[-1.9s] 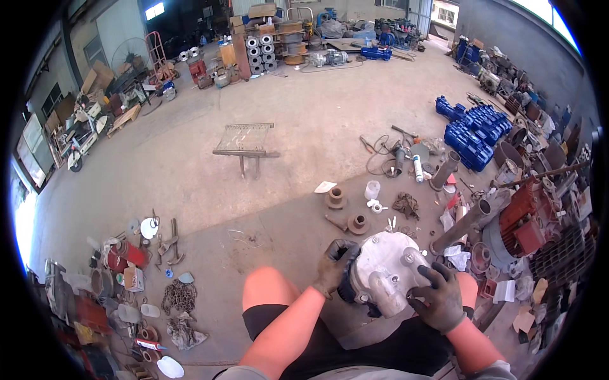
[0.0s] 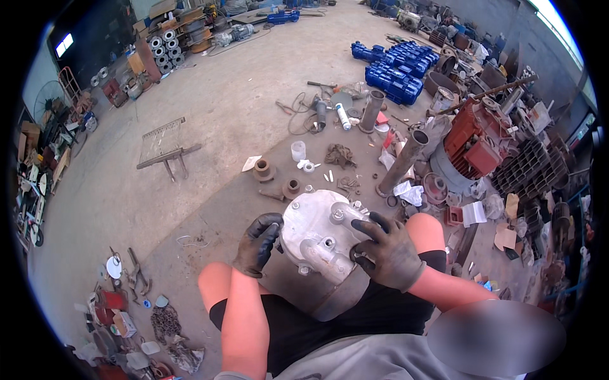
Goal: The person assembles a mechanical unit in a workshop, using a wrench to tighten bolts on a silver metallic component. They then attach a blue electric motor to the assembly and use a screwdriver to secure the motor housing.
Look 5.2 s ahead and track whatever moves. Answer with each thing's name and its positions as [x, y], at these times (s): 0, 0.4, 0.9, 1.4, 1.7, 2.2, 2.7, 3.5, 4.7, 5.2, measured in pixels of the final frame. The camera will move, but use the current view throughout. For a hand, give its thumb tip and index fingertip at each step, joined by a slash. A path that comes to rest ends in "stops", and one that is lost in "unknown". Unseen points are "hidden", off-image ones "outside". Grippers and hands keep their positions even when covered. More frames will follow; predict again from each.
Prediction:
right hand: [363, 260]/[362, 250] [363, 260]/[362, 252] [360, 260]/[362, 252] [363, 259]/[363, 252] [363, 259]/[361, 252] [360, 258]/[364, 251] [321, 180]/[331, 169] [312, 189]/[320, 180] [312, 189]/[312, 181] [305, 190]/[308, 181]

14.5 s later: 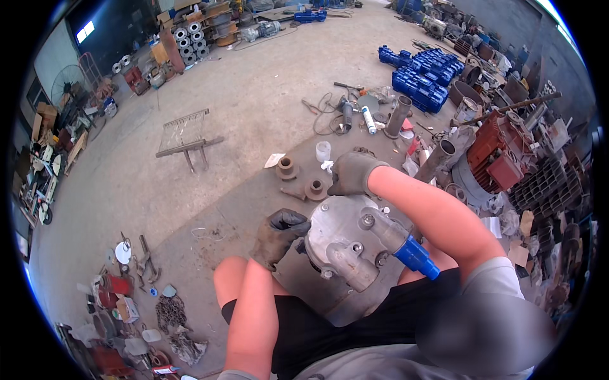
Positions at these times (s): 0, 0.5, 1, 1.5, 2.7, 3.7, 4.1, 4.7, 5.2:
silver hex bolt: [326, 274] [326, 274] [325, 274] [326, 273] [326, 276] [336, 264] [335, 269] [328, 270] [325, 272]
silver hex bolt: [385, 210] [385, 210] [383, 208] [383, 208] [382, 208] [386, 197] [390, 198] [382, 202] [381, 204]
left hand: [307, 225]/[303, 222] [306, 250]/[295, 245] [327, 278]/[318, 273] [330, 280]/[320, 276] [332, 276]/[320, 273] [336, 271]/[324, 259] [337, 273]/[325, 262] [333, 275]/[322, 268] [332, 276]/[325, 269]
right hand: [335, 192]/[341, 185] [365, 181]/[360, 174] [385, 215]/[384, 205] [386, 214]/[383, 206] [383, 214]/[382, 209] [393, 204]/[388, 197] [394, 202]/[389, 195] [386, 210]/[384, 204] [384, 210]/[383, 206]

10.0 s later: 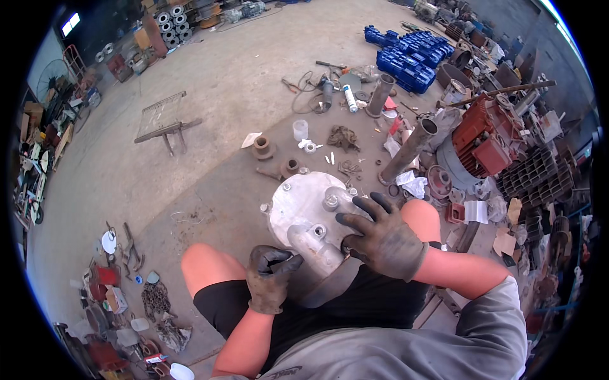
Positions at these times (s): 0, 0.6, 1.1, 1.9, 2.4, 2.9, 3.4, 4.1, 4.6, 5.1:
dark-handled hammer: [328, 65] [328, 65] [328, 65] [328, 65] [328, 65] [328, 65] [328, 65] [328, 65] [328, 65] [337, 54]
left hand: [296, 260]/[284, 258] [272, 250]/[263, 240] [305, 228]/[301, 178] [274, 216]/[247, 190] [90, 315]/[89, 308] [70, 242]/[75, 248] [129, 62]/[129, 70] outside/[199, 3] outside outside
right hand: [359, 251]/[352, 243] [359, 251]/[353, 244] [330, 236]/[304, 190] [325, 243]/[325, 214] unknown

